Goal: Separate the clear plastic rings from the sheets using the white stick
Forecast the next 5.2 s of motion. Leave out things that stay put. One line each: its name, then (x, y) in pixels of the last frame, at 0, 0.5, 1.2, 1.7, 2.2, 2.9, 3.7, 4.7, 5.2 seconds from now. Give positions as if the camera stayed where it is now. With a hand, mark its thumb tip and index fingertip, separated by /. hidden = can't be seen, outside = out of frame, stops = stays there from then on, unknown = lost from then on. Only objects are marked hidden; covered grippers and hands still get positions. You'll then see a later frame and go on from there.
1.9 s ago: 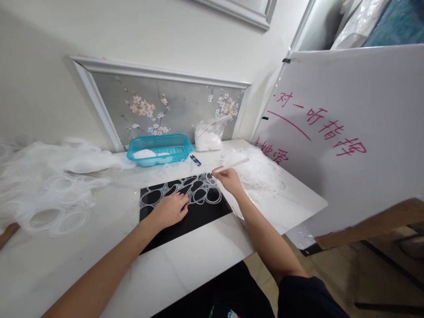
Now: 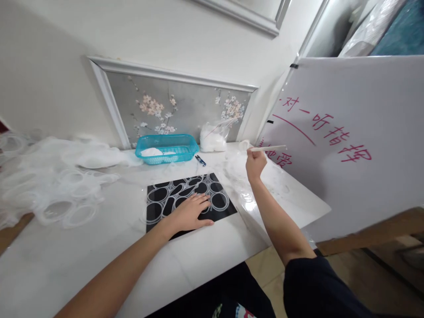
white stick: (267, 148) (229, 199) stops
left hand: (214, 224)/(212, 206) (215, 222)/(218, 212) stops
right hand: (244, 155)/(238, 157) (224, 202)/(223, 206) stops

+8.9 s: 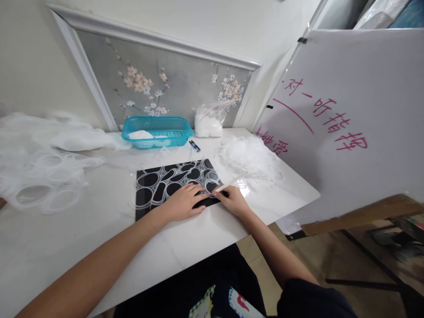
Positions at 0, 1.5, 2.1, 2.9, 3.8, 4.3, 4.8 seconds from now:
white stick: (221, 188) (222, 187) (223, 188) (222, 188) (255, 148) (208, 185) (210, 186)
left hand: (204, 206)/(209, 196) (205, 206)/(211, 197) (204, 206)/(211, 197) (204, 207)/(212, 197) (204, 208)/(210, 199) (200, 212)/(198, 201) (201, 212)/(200, 204)
right hand: (214, 191)/(212, 194) (214, 192)/(211, 194) (214, 192)/(211, 194) (212, 193)/(209, 194) (239, 149)/(233, 151) (198, 191)/(196, 194) (197, 195)/(193, 197)

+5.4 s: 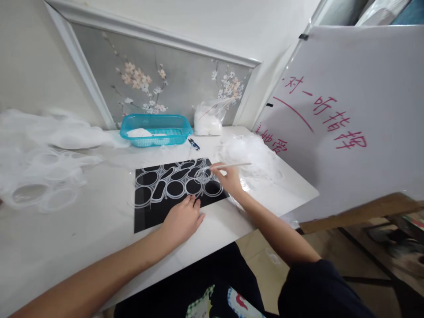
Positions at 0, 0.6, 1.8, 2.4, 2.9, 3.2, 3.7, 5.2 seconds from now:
white stick: (231, 165) (240, 164) (212, 174) (209, 179) (256, 135) (196, 177) (195, 178) (185, 186)
left hand: (202, 214)/(199, 203) (198, 180)/(200, 178) (188, 203)/(193, 197) (188, 204)/(193, 199) (188, 204)/(193, 198) (180, 210)/(181, 201) (177, 213)/(178, 205) (156, 206)/(158, 208)
right hand: (214, 167)/(211, 171) (225, 162)/(225, 164) (198, 186)/(199, 185) (195, 192)/(195, 193) (220, 143)/(215, 147) (183, 191)/(182, 194) (181, 195)/(181, 198) (165, 202)/(163, 205)

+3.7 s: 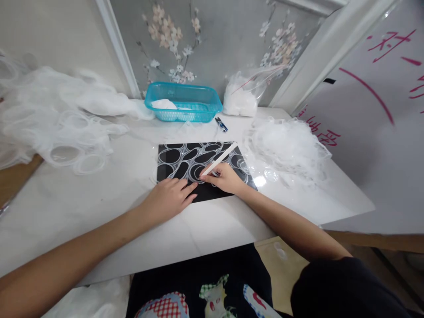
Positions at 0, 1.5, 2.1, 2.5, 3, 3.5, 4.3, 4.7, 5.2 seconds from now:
white stick: (219, 160) (207, 167) (210, 166) (206, 170) (207, 171) (208, 172) (280, 119) (219, 151) (199, 168)
clear plastic sheet with ring cutouts: (200, 164) (200, 164) (200, 164) (200, 164) (200, 164) (200, 164) (209, 168) (203, 169) (197, 171)
left hand: (195, 195)/(196, 185) (174, 183)/(175, 185) (176, 179)/(176, 182) (178, 190)/(176, 196) (179, 191)/(179, 193) (178, 193)/(178, 198) (184, 208)/(186, 199) (173, 190)/(176, 186) (151, 175)/(146, 179)
right hand: (201, 177)/(201, 179) (184, 181)/(182, 184) (186, 181)/(186, 184) (185, 188)/(184, 190) (186, 189)/(185, 190) (187, 188)/(184, 189) (237, 115)/(228, 117) (189, 160)/(188, 162) (172, 179)/(170, 182)

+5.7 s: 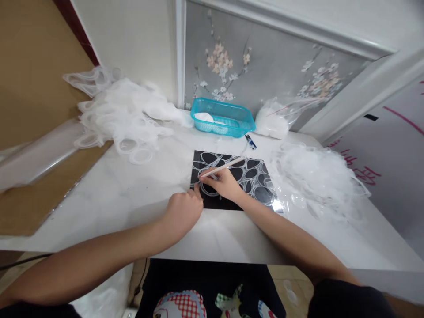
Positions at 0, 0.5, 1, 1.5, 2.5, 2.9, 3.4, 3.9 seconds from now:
white stick: (221, 168) (214, 168) (212, 185) (264, 159) (348, 86) (326, 82) (346, 79) (364, 84)
clear plastic sheet with ring cutouts: (231, 177) (231, 177) (231, 177) (227, 176) (257, 153) (305, 107) stops
bunch of clear plastic rings: hidden hidden hidden (238, 167) (315, 120) (290, 107) (295, 106) (304, 113)
left hand: (191, 200)/(195, 189) (195, 200)/(195, 194) (195, 199)/(192, 201) (205, 189)/(201, 186) (231, 147)/(227, 157) (264, 114)/(271, 117) (273, 127)/(270, 115) (281, 134)/(258, 123)
right hand: (200, 178)/(198, 179) (197, 181)/(194, 183) (198, 180)/(194, 183) (238, 158)/(236, 161) (348, 84)/(322, 100) (314, 93)/(306, 94) (346, 82)/(334, 88) (371, 80)/(359, 82)

